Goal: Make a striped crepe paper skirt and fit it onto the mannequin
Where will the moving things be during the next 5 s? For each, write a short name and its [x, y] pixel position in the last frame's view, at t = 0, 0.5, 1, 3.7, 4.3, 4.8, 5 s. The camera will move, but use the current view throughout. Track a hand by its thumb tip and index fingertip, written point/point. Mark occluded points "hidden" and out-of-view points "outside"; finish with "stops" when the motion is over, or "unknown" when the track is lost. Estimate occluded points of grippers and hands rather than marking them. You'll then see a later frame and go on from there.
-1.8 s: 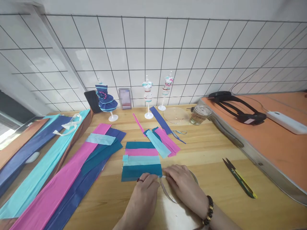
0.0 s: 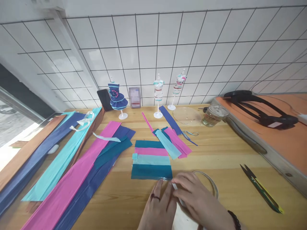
short pink crepe paper strip: [180, 142] [180, 142] [180, 142] [144, 195] [147, 189] [150, 194] [149, 189]
white tape backing strip: [176, 188] [175, 186] [175, 180] [181, 181] stops
left hand: [170, 201]/[175, 193] [169, 202]/[174, 193] [167, 199]/[172, 198] [152, 193]/[155, 180] [144, 184]/[144, 185] [139, 189]/[139, 191] [138, 186]/[137, 188]
right hand: [180, 190]/[174, 197] [178, 190]/[171, 183] [186, 187]/[177, 179] [170, 203]/[165, 206] [179, 188]/[178, 191] [173, 195]/[172, 202] [172, 192]/[167, 197]

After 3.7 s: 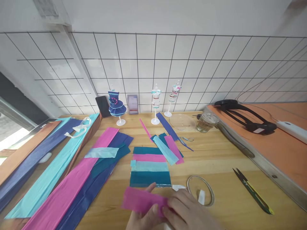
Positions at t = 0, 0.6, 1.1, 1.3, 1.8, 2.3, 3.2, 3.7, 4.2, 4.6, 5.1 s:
short pink crepe paper strip: [145, 202] [147, 196] [150, 201] [149, 197] [149, 193] [150, 193] [150, 190] stops
left hand: [153, 200]/[154, 186] [144, 191]/[144, 192] [139, 196]/[139, 199] [137, 193]/[136, 196] [133, 187]/[132, 193] [134, 187]/[132, 193] [135, 184]/[132, 193] [136, 183]/[131, 194] [136, 182]/[131, 193] [136, 182]/[131, 194] [133, 183]/[129, 193]
right hand: [171, 209]/[165, 212] [179, 194]/[178, 196] [173, 201]/[172, 209] [171, 198]/[167, 204] [174, 197]/[163, 194] [177, 200]/[165, 192] [175, 195]/[165, 189] [175, 195]/[166, 189] [176, 196]/[165, 189] [175, 195]/[165, 188] [174, 194]/[165, 189]

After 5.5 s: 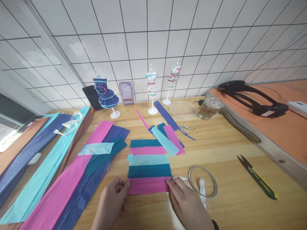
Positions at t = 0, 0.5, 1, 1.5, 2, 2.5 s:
left hand: [131, 179]/[127, 190] [132, 180]/[127, 190] [131, 180]/[126, 187] [131, 181]/[125, 184] [129, 181]/[124, 185] [126, 185]/[127, 184]
right hand: [174, 189]/[165, 182] [174, 188]/[166, 181] [174, 188]/[166, 181] [175, 189]/[166, 181] [179, 193]/[166, 180] [177, 192]/[166, 181]

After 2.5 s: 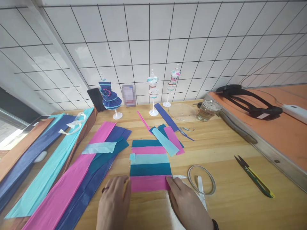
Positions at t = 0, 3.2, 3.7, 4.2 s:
short light blue crepe paper strip: [166, 141] [162, 139] [174, 138] [161, 193]
left hand: [128, 182]/[129, 181] [138, 196]/[135, 187] unknown
right hand: [177, 189]/[166, 179] [176, 154]/[165, 150] [190, 143]/[185, 141] [179, 186]/[177, 193]

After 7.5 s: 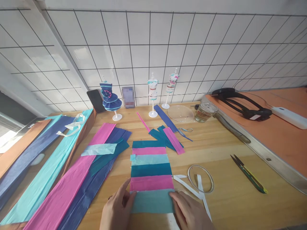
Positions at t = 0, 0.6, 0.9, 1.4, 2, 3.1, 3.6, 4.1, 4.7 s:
short light blue crepe paper strip: [153, 201] [153, 200] [153, 199] [152, 203] [180, 208] [153, 201] [153, 200] [153, 203] [153, 206]
left hand: [132, 192]/[132, 182] [132, 191]/[131, 182] [131, 190]/[131, 181] [134, 195]/[130, 183] [173, 228]/[171, 202] [135, 196]/[133, 208] [133, 194]/[131, 208] [135, 200]/[129, 210] [136, 200]/[128, 212]
right hand: [177, 201]/[169, 196] [179, 204]/[170, 195] [178, 199]/[168, 192] [170, 210]/[168, 198] [171, 203]/[168, 200] [175, 197]/[176, 203] [176, 198]/[173, 199] [175, 197]/[175, 200] [177, 200]/[175, 201]

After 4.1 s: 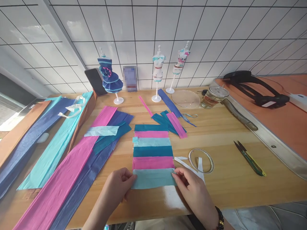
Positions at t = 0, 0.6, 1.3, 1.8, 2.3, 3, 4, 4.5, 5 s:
short light blue crepe paper strip: [153, 178] [154, 181] [152, 174] [153, 175] [153, 176] [152, 176] [152, 177] [155, 181] [168, 201]
left hand: [137, 175]/[131, 183] [137, 176]/[130, 185] [136, 170]/[131, 181] [136, 170]/[131, 180] [136, 171]/[131, 181] [134, 171]/[130, 179] [134, 171]/[129, 179] [138, 184]/[132, 194] [155, 196]/[151, 193]
right hand: [174, 175]/[175, 177] [177, 177]/[175, 178] [175, 172]/[172, 172] [176, 173]/[172, 173] [176, 172]/[172, 172] [175, 172]/[168, 170] [175, 173]/[170, 168] [175, 180]/[170, 173] [167, 192]/[164, 194]

